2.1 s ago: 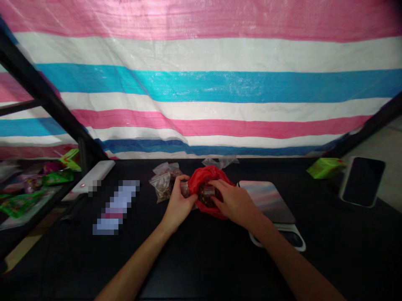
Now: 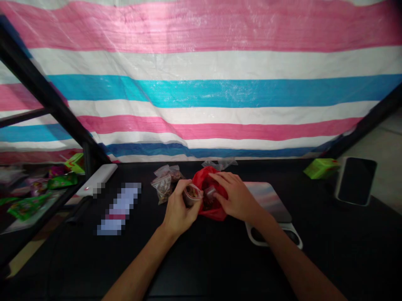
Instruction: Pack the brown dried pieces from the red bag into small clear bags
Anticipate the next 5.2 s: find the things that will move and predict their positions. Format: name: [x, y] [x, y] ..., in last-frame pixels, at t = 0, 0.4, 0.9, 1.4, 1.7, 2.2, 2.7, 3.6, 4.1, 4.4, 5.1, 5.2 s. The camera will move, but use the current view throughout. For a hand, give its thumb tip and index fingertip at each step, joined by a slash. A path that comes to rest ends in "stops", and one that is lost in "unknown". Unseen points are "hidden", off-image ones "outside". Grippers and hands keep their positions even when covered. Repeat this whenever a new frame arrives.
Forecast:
small clear zip bag: [192, 196] [196, 196] [199, 193] [208, 190] [259, 181] [265, 195] [265, 195] [235, 186] [216, 185] [217, 185] [221, 183] [232, 182]
left hand: [198, 195]/[190, 180] [200, 198]/[197, 183] [208, 199]/[197, 179] [209, 207]/[201, 176] [207, 202]/[202, 176] [188, 188]/[191, 177] [186, 191]/[188, 181] [183, 189]/[186, 180] [187, 189]/[190, 179] [185, 187]/[189, 179] stops
right hand: [216, 192]/[208, 178] [203, 204]/[197, 189] [208, 190]/[207, 174] [200, 197]/[204, 172] [253, 181]/[252, 171] [271, 192]/[267, 170] [287, 192]/[281, 178] [232, 191]/[224, 179] [214, 187]/[206, 178] [214, 187]/[206, 177] [221, 183]/[214, 171] [231, 182]/[223, 170]

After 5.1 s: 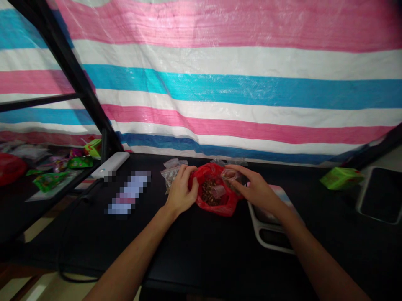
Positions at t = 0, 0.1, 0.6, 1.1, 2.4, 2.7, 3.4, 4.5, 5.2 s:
small clear zip bag: [231, 179] [242, 179] [274, 196] [274, 196] [234, 179] [230, 181] [274, 200] [275, 197] [226, 176]
right hand: [231, 179]/[225, 167] [241, 179]/[234, 167] [271, 181]/[267, 168] [282, 167]/[280, 164] [233, 182]/[229, 177] [231, 184]/[225, 178] [272, 199]/[261, 171] [275, 208]/[264, 181] [225, 180]/[218, 176]

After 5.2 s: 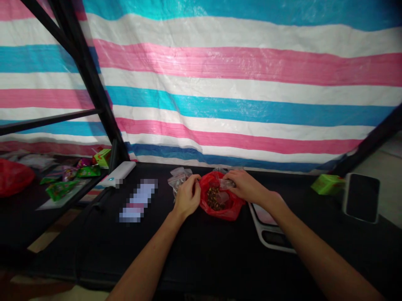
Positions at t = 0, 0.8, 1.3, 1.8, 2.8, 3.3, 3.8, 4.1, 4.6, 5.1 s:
small clear zip bag: [228, 183] [264, 195] [266, 203] [266, 203] [250, 188] [229, 181] [275, 200] [273, 200] stops
left hand: [197, 184]/[202, 181] [200, 187]/[205, 182] [205, 190]/[209, 189] [219, 188]/[228, 180] [203, 180]/[204, 172] stops
right hand: [228, 187]/[221, 184] [254, 196]/[250, 193] [296, 198]/[290, 193] [290, 202]/[283, 201] [251, 189]/[246, 185] [226, 183]/[226, 181] [271, 198]/[269, 195] [276, 192]/[268, 174] [274, 202]/[264, 181] [272, 204]/[262, 186]

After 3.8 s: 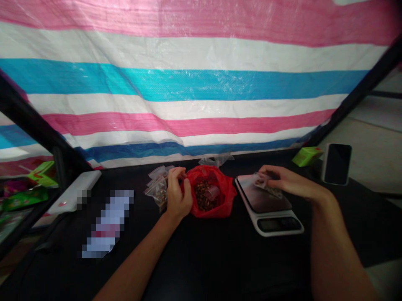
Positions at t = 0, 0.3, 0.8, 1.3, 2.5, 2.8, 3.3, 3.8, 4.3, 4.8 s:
small clear zip bag: [268, 186] [267, 186] [265, 184] [265, 183] [217, 179] [218, 178] [217, 182] [215, 179] [248, 180] [258, 182]
right hand: [263, 183]/[260, 180] [269, 178]/[259, 159] [268, 189]/[254, 166] [265, 190]/[253, 172] [221, 181]/[212, 176] [221, 180]/[211, 175] [217, 185]/[209, 179] [218, 186]/[207, 169] [249, 183]/[235, 174] [264, 192]/[248, 168]

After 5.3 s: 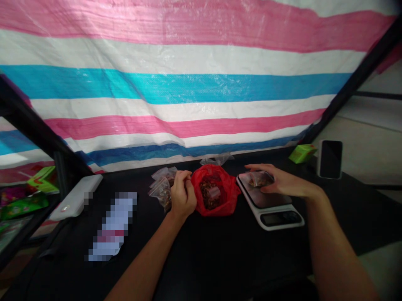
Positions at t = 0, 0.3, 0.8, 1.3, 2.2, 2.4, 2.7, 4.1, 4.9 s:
small clear zip bag: [259, 179] [258, 179] [258, 179] [205, 174] [201, 182] [201, 182] [201, 182] [204, 186] [185, 174]
left hand: [188, 180]/[192, 174] [194, 186]/[197, 177] [203, 186]/[206, 169] [209, 182]/[205, 169] [199, 175]/[202, 176] [199, 175]/[202, 176] [198, 174]/[200, 175] [197, 174]/[198, 176] [181, 169]/[180, 170]
right hand: [263, 189]/[247, 167] [262, 190]/[246, 168] [256, 187]/[244, 169] [202, 174]/[198, 158] [205, 172]/[205, 158] [205, 172]/[205, 159] [204, 172]/[205, 160] [203, 175]/[202, 163] [206, 170]/[202, 167]

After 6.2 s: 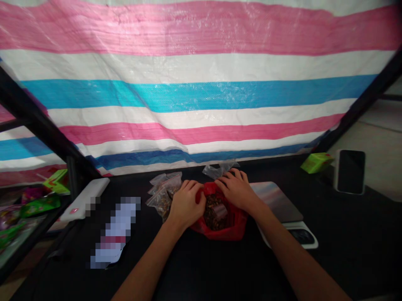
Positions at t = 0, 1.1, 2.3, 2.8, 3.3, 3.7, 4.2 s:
small clear plastic scoop cup: [220, 212] [219, 208] [216, 200] [213, 188] [205, 188] [200, 190] [203, 191]
small clear zip bag: [213, 171] [191, 188] [193, 186] [191, 185] [198, 191] stops
left hand: [201, 192]/[206, 189] [196, 185]/[194, 183] [200, 185]/[201, 181] [199, 181]/[192, 175] [202, 192]/[204, 186] stops
right hand: [217, 181]/[216, 181] [220, 213]/[214, 206] [213, 202]/[213, 192] [211, 193]/[208, 185] [205, 194]/[200, 180] [209, 191]/[198, 184] [204, 193]/[199, 186]

